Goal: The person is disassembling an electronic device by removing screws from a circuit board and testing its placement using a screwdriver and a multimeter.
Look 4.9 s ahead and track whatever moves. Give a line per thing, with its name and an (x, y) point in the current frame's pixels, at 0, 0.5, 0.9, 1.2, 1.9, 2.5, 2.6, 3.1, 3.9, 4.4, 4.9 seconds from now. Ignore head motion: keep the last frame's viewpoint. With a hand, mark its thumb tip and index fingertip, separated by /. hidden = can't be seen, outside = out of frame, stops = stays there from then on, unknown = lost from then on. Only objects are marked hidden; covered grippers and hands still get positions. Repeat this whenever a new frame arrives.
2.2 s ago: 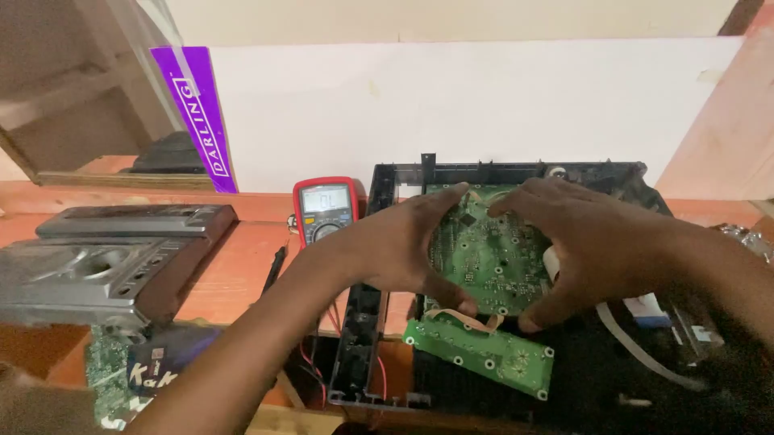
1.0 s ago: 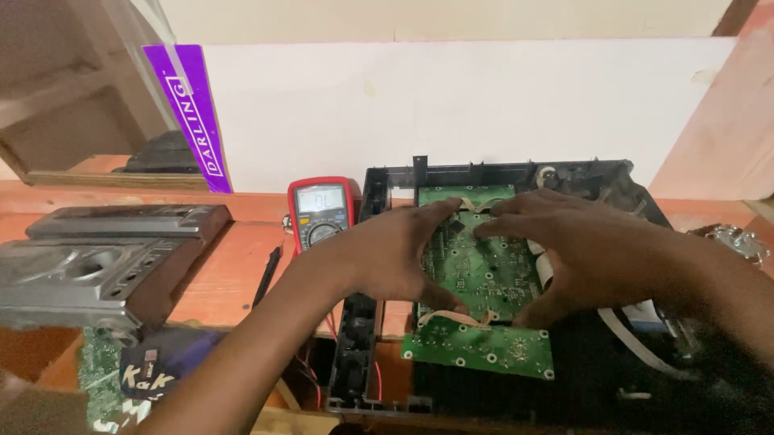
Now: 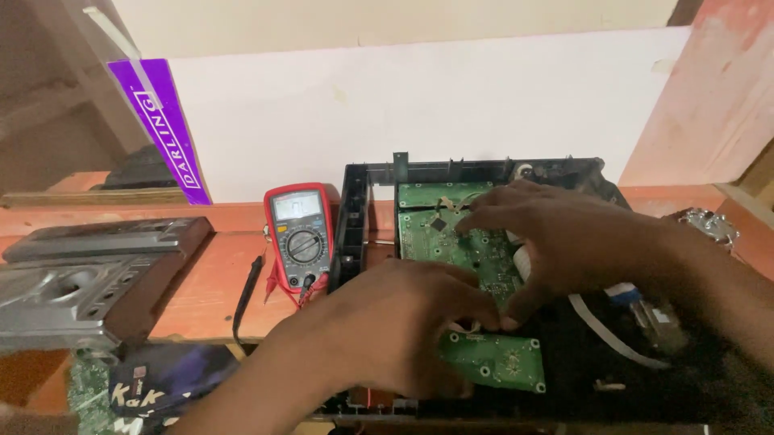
large green circuit board: (463, 256) (475, 264) (478, 251) (474, 243) (474, 270) (460, 273) (461, 275) (461, 277) (475, 253) (479, 259) (476, 265)
small green and yellow circuit board: (478, 359) (461, 246) (451, 212) (448, 193) (461, 238) (451, 250) (449, 252) (459, 257) (472, 281) (473, 267) (469, 267)
left hand: (458, 394)/(499, 330) (450, 241)/(439, 258) (447, 202)/(461, 210) (437, 184)/(440, 198) (452, 221)/(462, 235) (439, 235)/(450, 252) (443, 240)/(449, 252) (456, 260)/(455, 275) (472, 338)/(475, 225) (474, 319)/(485, 236) (470, 331)/(478, 229)
right hand: (504, 327)/(451, 228) (509, 309)/(470, 238) (517, 289)/(474, 222) (513, 279)/(455, 231) (514, 317)/(483, 223) (491, 332)/(472, 239) (499, 333)/(468, 242) (547, 311)/(487, 224) (549, 280)/(527, 252) (537, 262)/(508, 227) (529, 286)/(500, 242)

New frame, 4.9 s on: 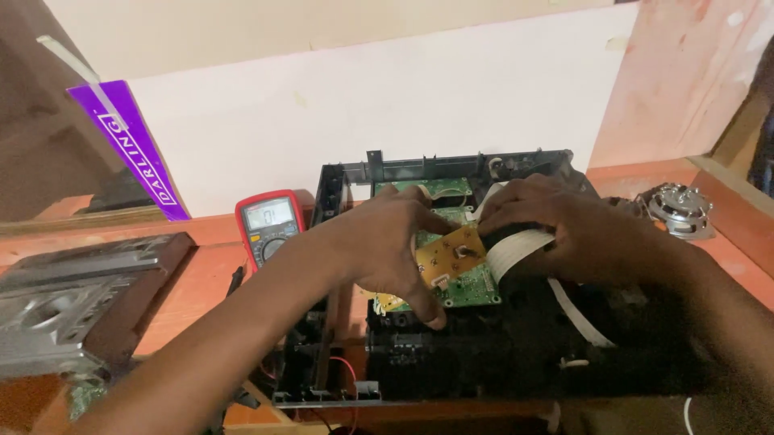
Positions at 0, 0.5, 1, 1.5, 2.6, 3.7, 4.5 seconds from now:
large green circuit board: (450, 260) (446, 258) (442, 261) (441, 267) (442, 265) (447, 240) (442, 265)
small green and yellow circuit board: (439, 262) (436, 264) (439, 264) (437, 262) (432, 262) (408, 225) (402, 256)
black plastic device chassis: (502, 308) (502, 308) (502, 308) (502, 308) (502, 308) (483, 287) (482, 307)
left hand: (441, 327)/(449, 224) (438, 325)/(452, 226) (439, 326)/(457, 216) (434, 324)/(464, 223) (426, 322)/(432, 228) (424, 268)/(401, 253) (408, 310)/(421, 266)
right hand: (505, 276)/(474, 234) (494, 305)/(481, 249) (490, 302)/(475, 235) (487, 306)/(477, 233) (488, 297)/(471, 229) (549, 388)/(537, 351) (530, 407)/(517, 369)

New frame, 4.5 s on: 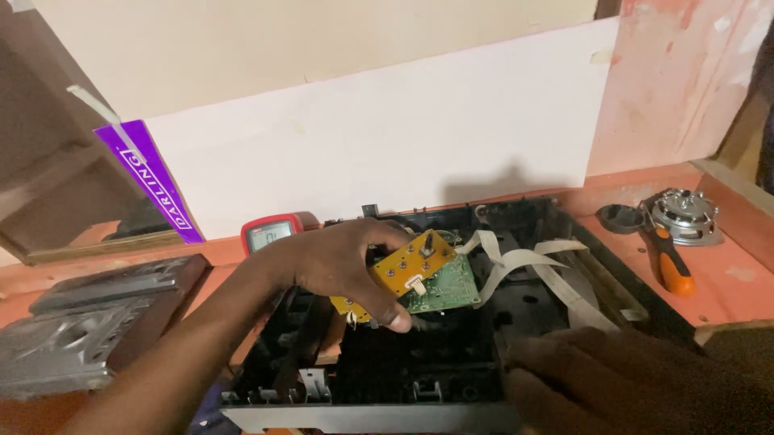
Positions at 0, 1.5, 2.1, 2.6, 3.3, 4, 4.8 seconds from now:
large green circuit board: (435, 280) (477, 301) (452, 287) stops
small green and yellow circuit board: (399, 272) (447, 299) (457, 338) (463, 376) (468, 364) (465, 404) (461, 399)
black plastic device chassis: (478, 320) (535, 308) (542, 310) (540, 304) (525, 304) (517, 293) (517, 293)
left hand: (403, 324)/(421, 280) (459, 355)/(466, 287) (443, 354)/(427, 346) (464, 411)/(446, 362) (478, 396)/(463, 352) (465, 390)/(454, 371) (425, 392)/(461, 347)
right hand: (526, 421)/(513, 383) (591, 418)/(571, 367) (578, 404)/(569, 370) (723, 392)/(699, 369) (565, 386)/(560, 382) (522, 392)/(555, 403) (514, 382)/(535, 376)

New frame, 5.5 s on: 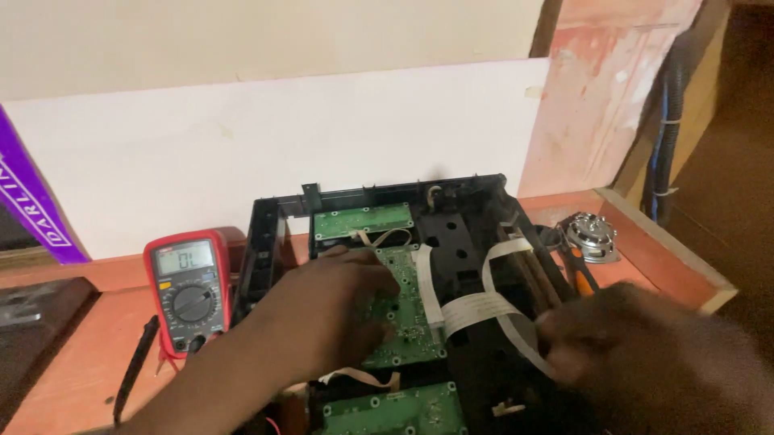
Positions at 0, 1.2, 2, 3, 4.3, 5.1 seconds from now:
orange and black screwdriver: (574, 266) (638, 233) (621, 187) (355, 251) (355, 284) (369, 299)
left hand: (385, 335)/(394, 298) (379, 320)/(380, 315) (363, 313)/(394, 260) (323, 259)/(321, 213) (344, 283)/(347, 242) (333, 277)/(341, 242)
right hand: (515, 323)/(532, 342) (616, 246)/(615, 222) (583, 204)/(596, 222) (353, 267)/(375, 281) (359, 290)/(355, 281) (378, 294)/(350, 290)

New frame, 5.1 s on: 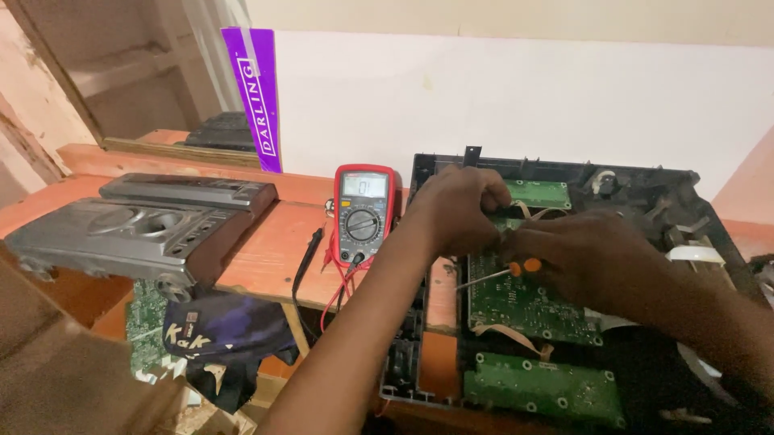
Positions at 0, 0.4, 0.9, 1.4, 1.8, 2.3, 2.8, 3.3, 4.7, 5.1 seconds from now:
orange and black screwdriver: (527, 267) (516, 275) (514, 255) (550, 244) (588, 183) (559, 204) (557, 207) (556, 209) (536, 203) (534, 206)
left hand: (495, 237)/(507, 208) (487, 235)/(508, 207) (494, 249)/(513, 209) (494, 237)/(510, 215) (493, 249)/(506, 269) (495, 254)/(508, 270) (489, 258)/(501, 274) (493, 257)/(502, 272) (493, 260)/(504, 277) (497, 276)/(504, 267)
right hand: (528, 268)/(504, 255) (537, 261)/(505, 258) (527, 259)/(492, 233) (543, 255)/(543, 237) (611, 207)/(612, 192) (551, 206)/(560, 182) (547, 207)/(558, 187) (550, 206)/(557, 189) (507, 178)/(562, 199) (510, 185)/(548, 181)

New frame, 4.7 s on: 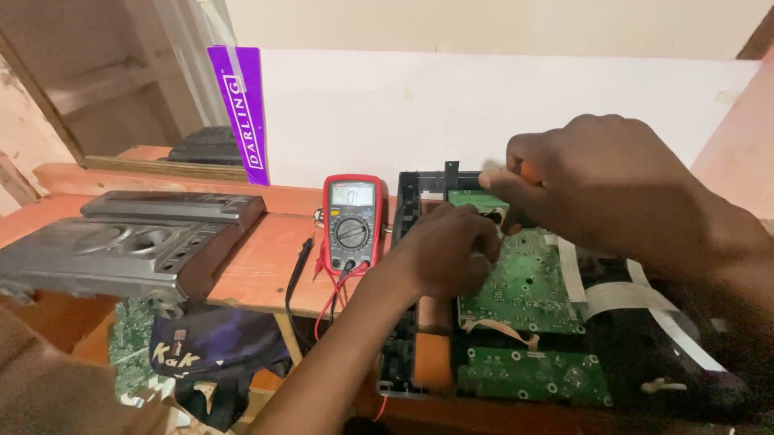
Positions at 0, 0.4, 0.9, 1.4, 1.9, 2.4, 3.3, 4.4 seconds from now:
orange and black screwdriver: (515, 203) (514, 206) (501, 215) (493, 229) (503, 230) (503, 218) (512, 191) (498, 213)
left hand: (479, 259)/(489, 275) (483, 274)/(489, 266) (475, 270)/(485, 268) (481, 274)/(480, 272) (479, 255)/(487, 264) (481, 249)/(466, 273) (487, 259)/(495, 269) (472, 258)/(490, 271)
right hand: (487, 181)/(538, 199) (491, 188)/(524, 183) (472, 194)/(512, 191) (470, 197)/(513, 190) (481, 202)/(528, 188) (509, 232)/(489, 236) (483, 214)/(499, 181) (458, 169)/(508, 193)

